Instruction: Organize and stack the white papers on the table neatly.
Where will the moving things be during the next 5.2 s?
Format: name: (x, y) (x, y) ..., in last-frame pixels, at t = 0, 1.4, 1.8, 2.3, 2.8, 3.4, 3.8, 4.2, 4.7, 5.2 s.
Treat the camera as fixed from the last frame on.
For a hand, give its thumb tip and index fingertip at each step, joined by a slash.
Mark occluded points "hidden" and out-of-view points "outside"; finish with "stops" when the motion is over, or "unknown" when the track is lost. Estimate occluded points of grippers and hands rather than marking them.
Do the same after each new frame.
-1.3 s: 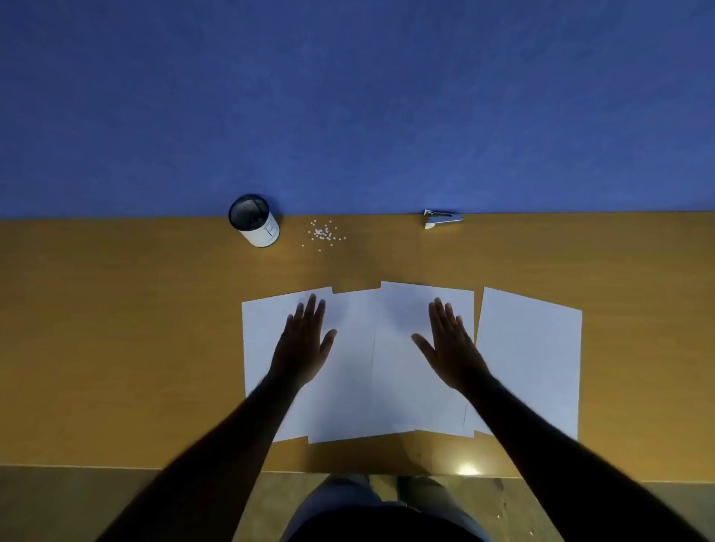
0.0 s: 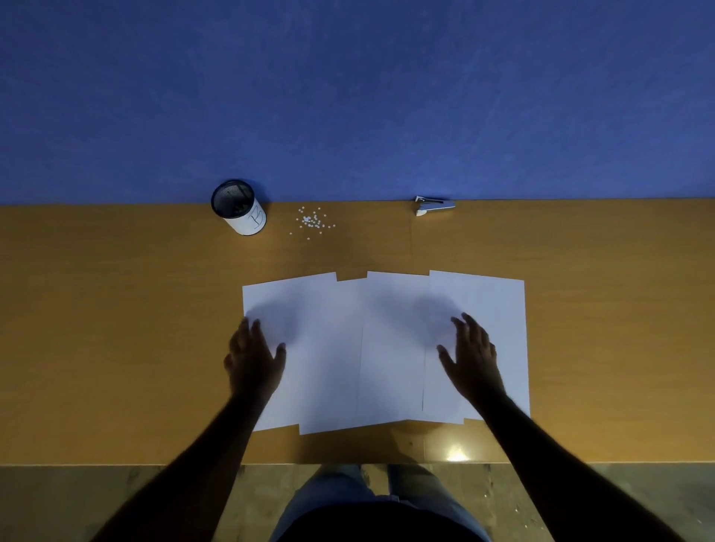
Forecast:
stack of white paper sheets: (385, 350) (372, 350) (375, 350) (375, 348) (379, 350) (385, 348) (386, 351) (389, 337) (390, 285) (388, 303)
left hand: (283, 348)/(255, 324) (316, 355)/(282, 342) (320, 345)/(287, 338) (338, 346)/(312, 329) (350, 347)/(331, 332) (374, 318)/(353, 319) (357, 334)/(351, 317) (355, 324)/(353, 300) (357, 298)/(349, 273) (363, 308)/(360, 297)
right hand: (440, 351)/(456, 323) (435, 359)/(479, 348) (435, 343)/(465, 336) (421, 343)/(431, 336) (417, 343)/(425, 342) (419, 345)/(419, 336) (419, 342)/(423, 337) (416, 317)/(422, 307) (406, 300)/(421, 278) (411, 304)/(417, 290)

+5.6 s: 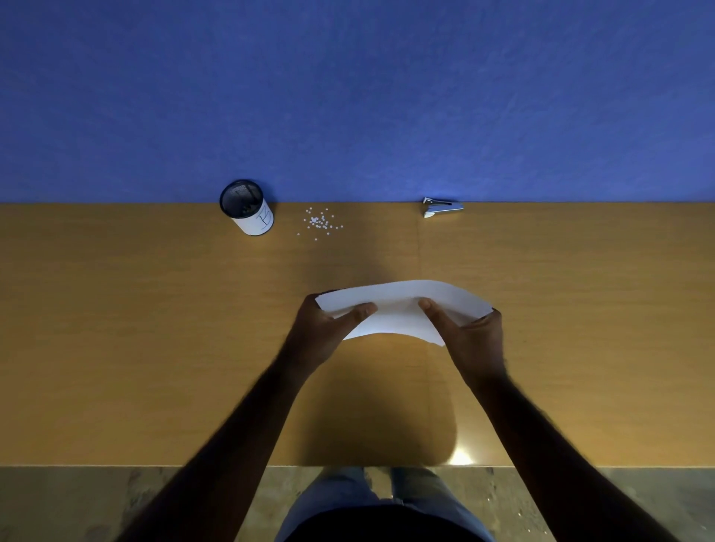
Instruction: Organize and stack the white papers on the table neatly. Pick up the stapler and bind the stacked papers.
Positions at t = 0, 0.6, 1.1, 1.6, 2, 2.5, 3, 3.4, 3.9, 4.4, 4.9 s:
stack of white paper sheets: (400, 307) (408, 313) (407, 313) (409, 316) (409, 314) (389, 325) (364, 316) (371, 308) (365, 309) (366, 314) (362, 346)
small metal stapler: (442, 207) (442, 207) (442, 207) (442, 207) (442, 207) (442, 207) (442, 207) (442, 207) (439, 218) (440, 229) (424, 215)
left hand: (371, 309)/(370, 299) (375, 313)/(380, 289) (374, 314)/(377, 298) (379, 320)/(381, 308) (380, 318)/(383, 305) (367, 302)/(364, 297) (339, 285)/(328, 280) (347, 280)/(335, 274) (342, 284)/(331, 277) (344, 286)/(335, 279) (353, 311)/(347, 310)
right hand: (423, 306)/(429, 297) (430, 307)/(438, 295) (430, 313)/(437, 302) (427, 318)/(435, 310) (427, 317)/(434, 308) (421, 304)/(428, 292) (434, 250)/(438, 239) (441, 224)/(439, 201) (432, 229)/(437, 211) (431, 232)/(442, 224) (416, 221)/(408, 209)

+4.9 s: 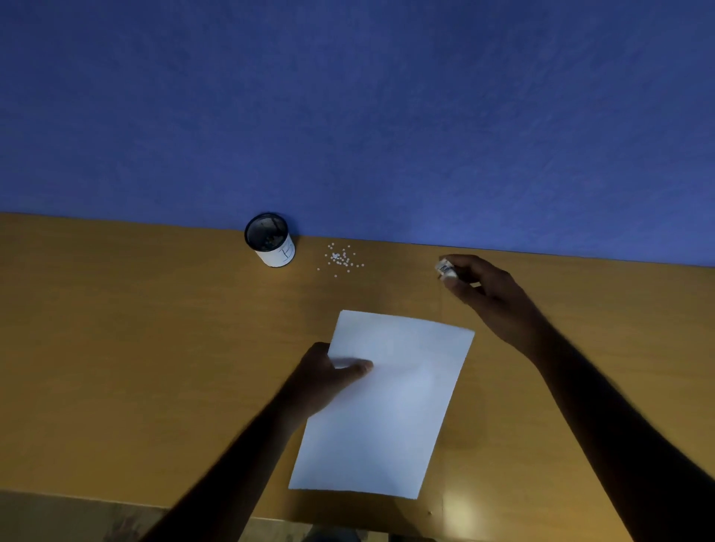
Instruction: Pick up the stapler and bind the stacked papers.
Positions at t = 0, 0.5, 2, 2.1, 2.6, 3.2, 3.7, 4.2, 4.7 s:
stack of white paper sheets: (380, 405) (382, 427) (378, 447) (378, 446) (378, 444) (379, 439) stops
small metal stapler: (455, 273) (399, 339) (394, 366) (395, 365) (394, 361) (395, 355) (395, 351) (397, 353) (399, 357)
left hand: (372, 365)/(366, 362) (387, 383)/(361, 393) (386, 399)/(358, 398) (386, 398)/(356, 403) (386, 397)/(356, 399) (386, 392)/(356, 393) (386, 391)/(357, 396) (387, 388)/(357, 390) (385, 388)/(356, 388)
right hand: (447, 279)/(439, 265) (382, 360)/(374, 319) (372, 380)/(365, 347) (372, 380)/(365, 348) (373, 375)/(365, 345) (374, 366)/(365, 338) (375, 361)/(368, 336) (375, 367)/(367, 335) (380, 372)/(369, 331)

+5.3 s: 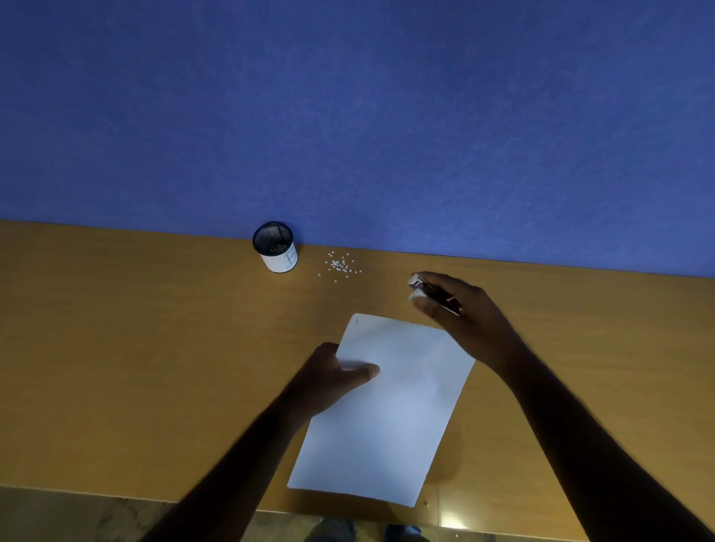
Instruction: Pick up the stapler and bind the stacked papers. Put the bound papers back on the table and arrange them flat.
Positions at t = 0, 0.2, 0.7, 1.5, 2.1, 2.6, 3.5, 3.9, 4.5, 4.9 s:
stack of white paper sheets: (382, 410) (380, 404) (378, 389) (383, 371) (386, 364) (390, 371) (410, 369) (416, 382) (421, 388) (401, 374)
small metal stapler: (433, 295) (448, 285) (452, 270) (439, 261) (438, 261) (445, 260) stops
left hand: (377, 366)/(369, 360) (374, 359)/(365, 350) (367, 349)/(356, 343) (367, 343)/(363, 339) (370, 341)/(365, 333) (371, 338)/(364, 329) (349, 312)/(351, 277) (385, 349)/(415, 318) (388, 373)/(423, 332) (344, 336)/(341, 305)
right hand: (417, 300)/(412, 282) (432, 289)/(431, 277) (438, 272)/(443, 266) (438, 271)/(437, 257) (440, 271)/(443, 251) (477, 271)/(461, 275) (451, 334)/(449, 321) (442, 328)/(438, 312) (442, 328)/(436, 314) (457, 334)/(449, 314)

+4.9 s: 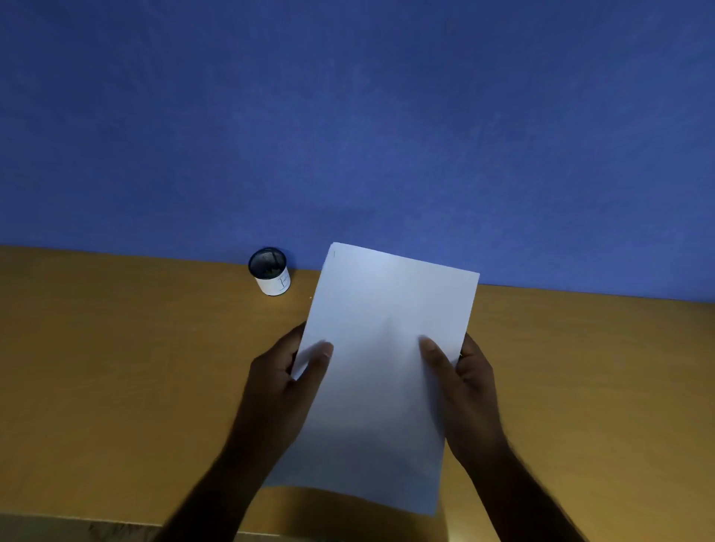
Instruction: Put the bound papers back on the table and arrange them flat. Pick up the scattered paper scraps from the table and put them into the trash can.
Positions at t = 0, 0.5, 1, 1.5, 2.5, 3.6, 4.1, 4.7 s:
stack of white paper sheets: (378, 378) (381, 388) (398, 389) (418, 384) (422, 390) (416, 391) stops
left hand: (327, 344)/(326, 319) (336, 357)/(335, 343) (357, 372)/(346, 355) (373, 371)/(373, 358) (381, 371)/(372, 353) (304, 343)/(283, 323) stops
right hand: (430, 345)/(424, 327) (436, 382)/(431, 370) (448, 386)/(445, 376) (461, 384)/(459, 377) (464, 398)/(469, 392) (382, 355)/(379, 347) (357, 309)/(355, 298) (340, 298)/(327, 288)

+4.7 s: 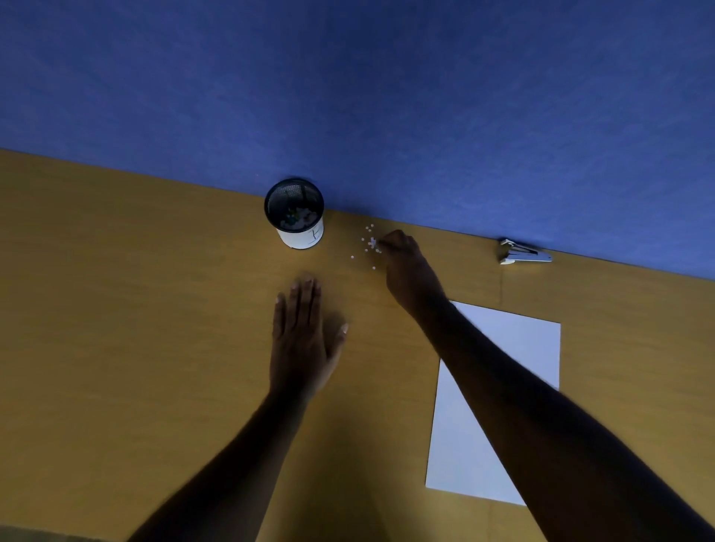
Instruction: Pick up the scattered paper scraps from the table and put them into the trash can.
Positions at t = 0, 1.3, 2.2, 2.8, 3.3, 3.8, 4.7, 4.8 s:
small white paper scraps: (373, 245) (374, 258) (333, 206) (295, 199) (294, 192) (385, 262) stops
right hand: (396, 263)/(378, 246) (383, 269)/(372, 256) (337, 207)/(334, 198) (300, 200)/(300, 197) (302, 191)/(299, 192) (353, 197)/(343, 197) (421, 262)/(408, 247) (428, 263)/(415, 248)

